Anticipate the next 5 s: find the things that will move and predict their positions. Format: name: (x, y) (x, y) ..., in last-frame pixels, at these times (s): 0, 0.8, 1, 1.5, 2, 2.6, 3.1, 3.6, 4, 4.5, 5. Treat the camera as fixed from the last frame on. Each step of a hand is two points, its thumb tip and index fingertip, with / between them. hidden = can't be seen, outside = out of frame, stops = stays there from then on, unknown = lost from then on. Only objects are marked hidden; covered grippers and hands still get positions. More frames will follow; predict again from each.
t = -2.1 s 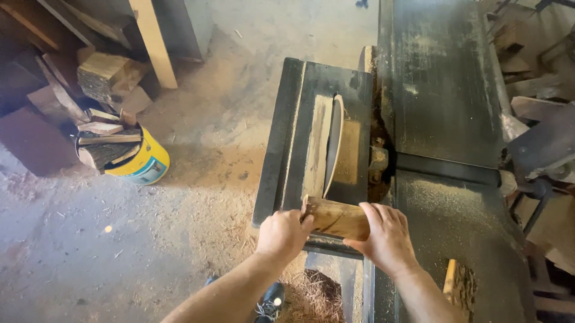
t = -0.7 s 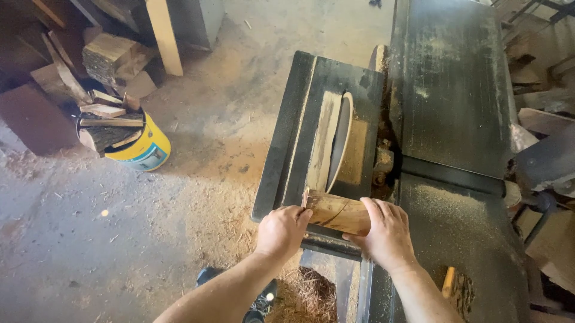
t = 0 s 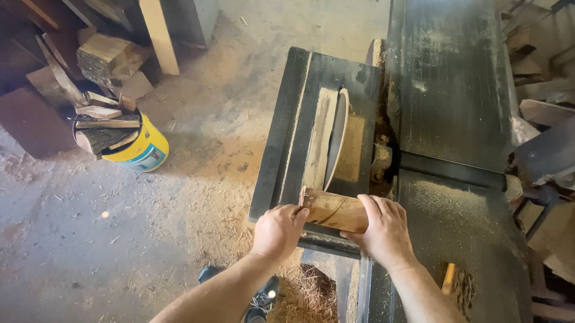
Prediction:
wooden block with dark grain: (344, 213) (343, 213) (344, 214) (350, 218) (354, 218) (352, 219) (353, 214) (356, 207) (356, 200) (356, 189) (358, 175)
left hand: (307, 209)/(299, 210) (306, 210)/(299, 216) (306, 211)/(297, 213) (312, 219)/(302, 204) (305, 228)/(312, 200) (300, 227)/(310, 202) (299, 221)/(312, 197) (304, 216)/(314, 190) (307, 207)/(315, 183) (307, 193)/(317, 171) (307, 176)/(319, 158)
right hand: (339, 237)/(361, 194) (338, 237)/(361, 194) (338, 239)/(363, 193) (333, 237)/(354, 195) (338, 235)/(354, 195) (342, 234)/(355, 202) (345, 227)/(356, 196) (346, 221)/(357, 190) (347, 214)/(358, 183) (348, 202)/(360, 170) (350, 189)/(362, 158)

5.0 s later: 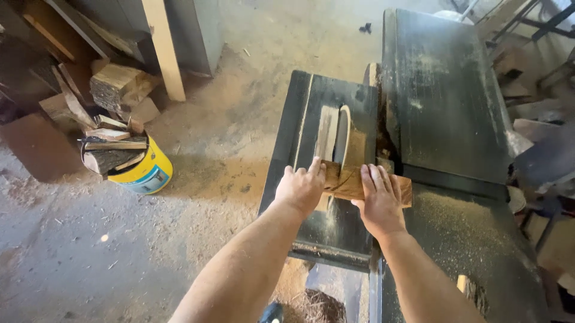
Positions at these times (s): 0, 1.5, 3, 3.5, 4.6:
wooden block with dark grain: (361, 184) (407, 249) (337, 230) (332, 219) (337, 217)
left hand: (312, 186)/(322, 168) outside/(352, 285) (310, 243)/(303, 234) (309, 234)/(302, 224) (298, 235)/(315, 205)
right hand: (354, 200)/(364, 169) (395, 271)/(417, 234) (343, 256)/(357, 218) (347, 242)/(354, 209) (345, 235)/(356, 203)

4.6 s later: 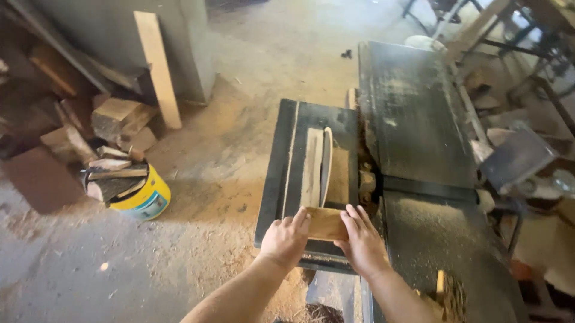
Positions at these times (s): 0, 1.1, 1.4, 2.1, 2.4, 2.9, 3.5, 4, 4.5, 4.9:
wooden block with dark grain: (328, 224) (330, 211) (331, 204) (335, 188) (340, 180) (340, 257) outside (385, 309) (327, 246) (324, 233)
small pale wood block: hidden hidden hidden hidden (313, 180) (293, 201) (409, 262) (433, 284) stops
left hand: (295, 242)/(308, 215) (300, 220)/(312, 206) (303, 213)/(312, 199) (307, 198)/(316, 182) (305, 189)/(316, 174) (302, 213)/(299, 188) (410, 272)/(420, 250) (354, 288)/(360, 277) (317, 249)/(305, 244) (308, 245)/(310, 244)
right hand: (337, 241)/(344, 211) (336, 231)/(345, 202) (337, 223)/(346, 196) (341, 206)/(349, 179) (341, 200)/(348, 174) (337, 275)/(349, 245) outside (399, 322)/(399, 299) (337, 269)/(349, 241) (335, 256)/(344, 229)

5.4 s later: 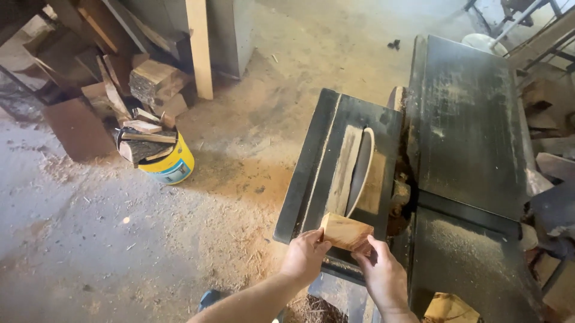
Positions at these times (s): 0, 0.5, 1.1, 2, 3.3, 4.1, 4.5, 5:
wooden block with dark grain: (346, 231) (347, 232) (349, 236) (352, 229) (356, 210) (364, 199) (367, 195) (378, 195)
left hand: (328, 242)/(320, 231) (329, 247)/(329, 220) (322, 245)/(337, 224) (326, 237)/(337, 223) (332, 215)/(343, 203) (339, 206)/(346, 191) (337, 199)/(348, 186) (340, 204)/(352, 177)
right hand: (355, 257)/(370, 237) (353, 254)/(368, 236) (361, 252)/(365, 239) (362, 247)/(368, 229) (366, 229)/(373, 210) (368, 218)/(374, 200) (368, 210)/(374, 194) (371, 214)/(385, 182)

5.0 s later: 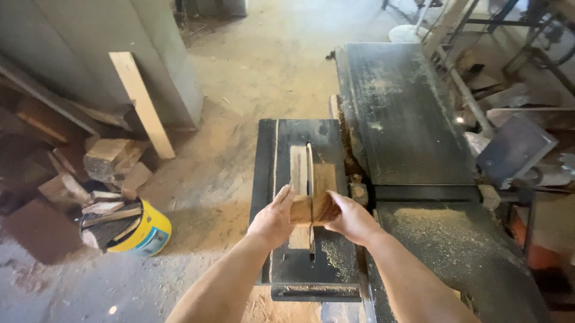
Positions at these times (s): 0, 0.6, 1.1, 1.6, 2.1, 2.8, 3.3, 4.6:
wooden block with dark grain: (325, 207) outside outside outside outside (316, 307) (287, 278) (274, 292)
small yellowish wood block: (301, 209) (296, 306) outside outside outside hidden hidden hidden
left hand: (289, 228)/(295, 199) outside/(293, 283) outside outside outside outside/(311, 315) (284, 307)/(275, 281) outside/(249, 298)
right hand: (322, 229)/(329, 192) outside outside outside outside outside/(333, 312) (287, 290)/(303, 286) (291, 315)/(297, 295)

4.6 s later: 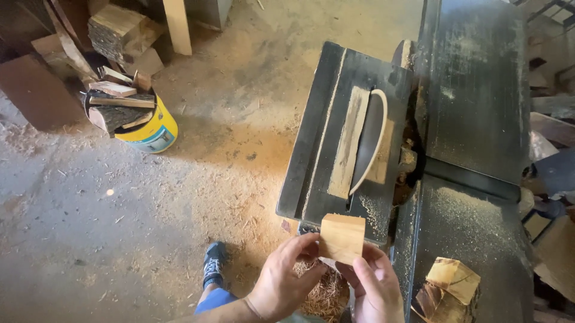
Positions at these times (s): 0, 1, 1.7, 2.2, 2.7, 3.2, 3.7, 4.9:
wooden block with dark grain: (341, 239) (343, 205) (347, 186) (347, 181) (350, 176) (352, 165) (356, 166) outside
left hand: (324, 267)/(320, 238) (334, 221)/(331, 184) (338, 204)/(340, 169) (335, 199)/(338, 164) (337, 192)/(338, 161) (340, 182)/(341, 153) (341, 187)/(345, 158) outside
right hand: (357, 264)/(356, 245) (329, 246)/(348, 220) (319, 233)/(330, 219) (321, 233)/(326, 231) (325, 226)/(326, 227) (328, 212)/(331, 215) (337, 210)/(338, 207) outside

